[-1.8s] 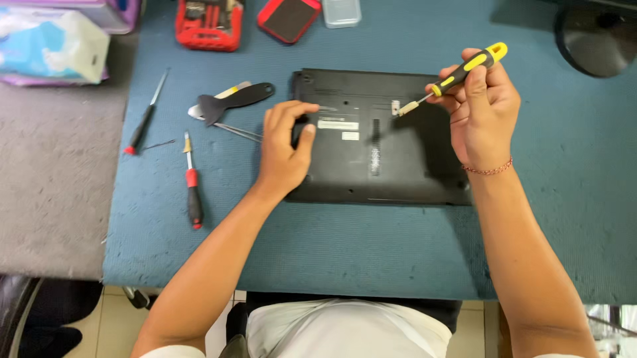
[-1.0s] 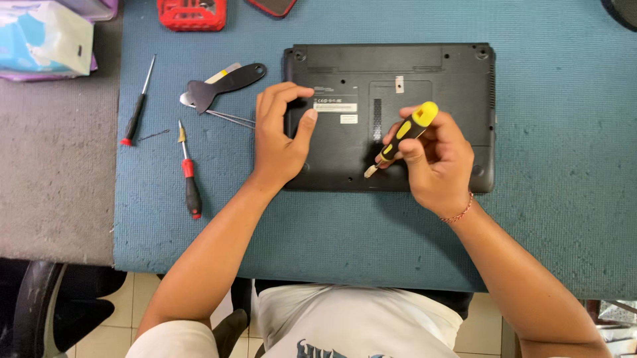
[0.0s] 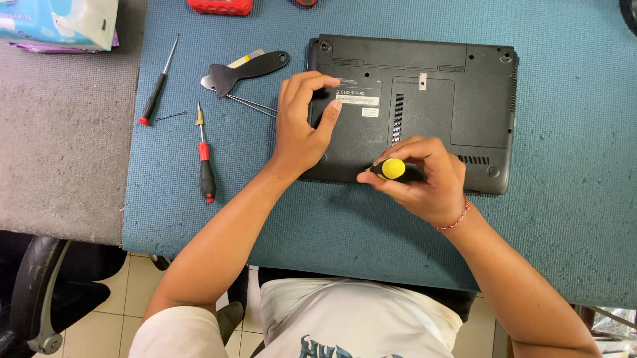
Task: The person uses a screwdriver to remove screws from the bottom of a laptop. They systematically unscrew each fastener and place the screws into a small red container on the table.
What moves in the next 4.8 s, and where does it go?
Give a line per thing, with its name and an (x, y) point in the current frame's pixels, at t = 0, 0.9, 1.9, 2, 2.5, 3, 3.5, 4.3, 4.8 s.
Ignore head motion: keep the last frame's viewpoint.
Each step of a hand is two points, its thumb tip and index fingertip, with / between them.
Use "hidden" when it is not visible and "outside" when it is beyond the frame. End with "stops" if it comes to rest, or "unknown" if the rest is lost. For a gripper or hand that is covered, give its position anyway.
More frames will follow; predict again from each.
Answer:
left hand: (337, 100)/(337, 84) (380, 177)/(402, 172) (401, 186)/(403, 158) (407, 197)/(403, 160) (398, 183)/(400, 165) (395, 181)/(395, 157) (391, 171)/(404, 155) (404, 189)/(390, 161) (401, 192)/(394, 148)
right hand: (367, 173)/(397, 155) (367, 173)/(375, 166) (362, 186)/(368, 170) (367, 176)/(372, 167) (372, 183)/(370, 165) (373, 179)/(374, 149) (372, 171)/(364, 159) (367, 178)/(371, 160) (363, 183)/(367, 157)

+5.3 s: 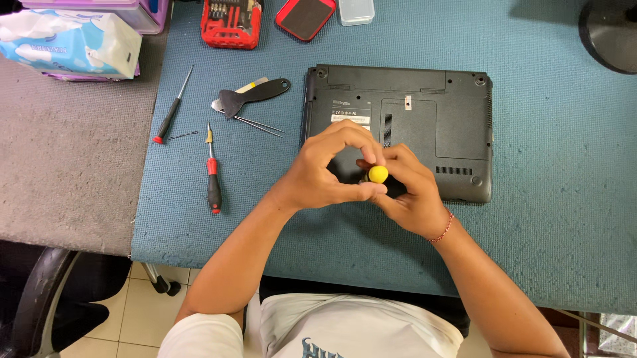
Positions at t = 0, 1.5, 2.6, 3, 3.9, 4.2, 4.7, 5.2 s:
yellow and black screwdriver: (377, 174) (426, 140) (427, 122) (373, 140) (350, 165) (342, 167) (353, 167) (351, 158)
black laptop: (398, 132) (398, 132) (413, 132) (425, 126) stops
left hand: (388, 188)/(376, 162) (379, 150)/(377, 139) (334, 100)/(336, 84) (345, 86)/(348, 73) (329, 82)/(347, 70) (341, 170)/(365, 163) (363, 187)/(361, 158) (340, 163)/(373, 151)
right hand: (359, 186)/(365, 167) (415, 148)/(423, 129) (410, 134)/(420, 117) (356, 157)/(370, 136) (336, 179)/(356, 159) (336, 173)/(351, 166) (347, 180)/(337, 171) (343, 172)/(342, 156)

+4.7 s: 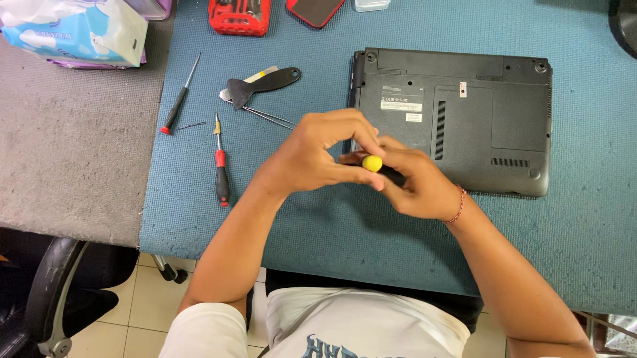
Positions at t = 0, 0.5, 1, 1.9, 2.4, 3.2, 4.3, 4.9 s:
yellow and black screwdriver: (371, 163) (369, 153) (366, 158) (369, 151) (374, 149) (379, 145) (367, 145) (364, 155)
left hand: (382, 185)/(381, 154) (359, 159)/(394, 147) (378, 175)/(399, 152) (383, 173)/(367, 131) (388, 171)/(376, 141) (364, 124)/(375, 100) (371, 149)/(381, 123) (375, 198)/(381, 132)
right hand: (363, 176)/(353, 167) (359, 167)/(358, 151) (360, 164)/(352, 146) (353, 180)/(359, 155) (355, 170)/(362, 148) (377, 155)/(375, 129) (362, 163)/(360, 133) (355, 167)/(354, 156)

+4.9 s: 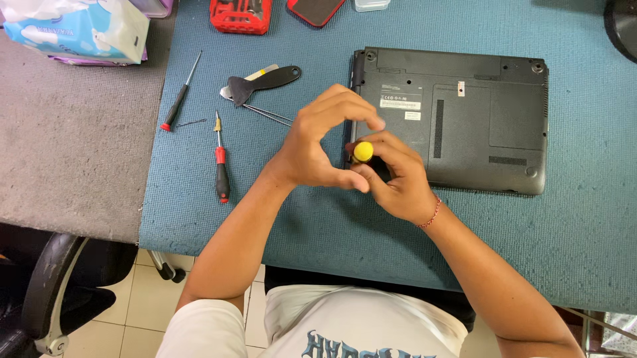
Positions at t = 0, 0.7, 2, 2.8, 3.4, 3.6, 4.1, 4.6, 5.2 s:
yellow and black screwdriver: (362, 152) (447, 106) (433, 119) (439, 118) (440, 118) (440, 119) (435, 123) (429, 115) (601, 91)
left hand: (374, 193)/(380, 129) (368, 138)/(373, 127) (381, 128)/(381, 119) (377, 126)/(380, 118) (379, 126)/(381, 112) (379, 127)/(381, 113) (372, 119)/(374, 98) (370, 113)/(373, 102) (386, 137)/(380, 93)
right hand: (353, 165)/(353, 153) (440, 117)/(457, 82) (426, 126)/(456, 93) (429, 123)/(457, 93) (434, 120)/(457, 102) (434, 121)/(456, 103) (425, 130)/(453, 116) (429, 120)/(444, 105) (631, 83)/(611, 74)

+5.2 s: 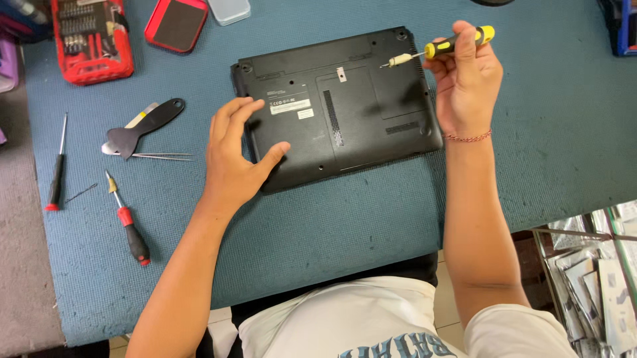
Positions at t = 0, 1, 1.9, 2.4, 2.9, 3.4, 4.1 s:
yellow and black screwdriver: (451, 46) (441, 90) (456, 79) (451, 84) (449, 96) (446, 95) (447, 85)
black laptop: (335, 109) (323, 114) (330, 109) stops
left hand: (285, 144)/(262, 104) (249, 124)/(225, 89) (248, 124)/(227, 97) (251, 122)/(231, 96) stops
right hand: (468, 33)/(454, 28) (463, 77)/(444, 74) (436, 92)/(456, 57) (427, 93)/(444, 67) (426, 98)/(464, 91) (421, 99)/(455, 90) (432, 94)/(443, 72)

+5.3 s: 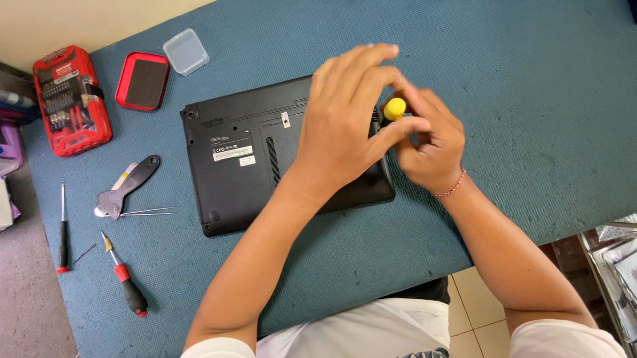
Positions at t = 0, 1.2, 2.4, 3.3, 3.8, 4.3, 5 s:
yellow and black screwdriver: (393, 109) (389, 112) (389, 110) (449, 71) (447, 90) (377, 113) (353, 84)
left hand: (428, 119)/(399, 85) (394, 115)/(416, 102) (406, 119)/(407, 90) (354, 128)/(367, 119) (359, 111)/(358, 108) (293, 157)/(291, 155) (188, 168)/(170, 143)
right hand: (407, 117)/(397, 81) (397, 122)/(394, 96) (373, 128)/(388, 105) (436, 83)/(439, 54) (432, 91)/(447, 75) (365, 115)/(381, 99) (342, 84)/(355, 71)

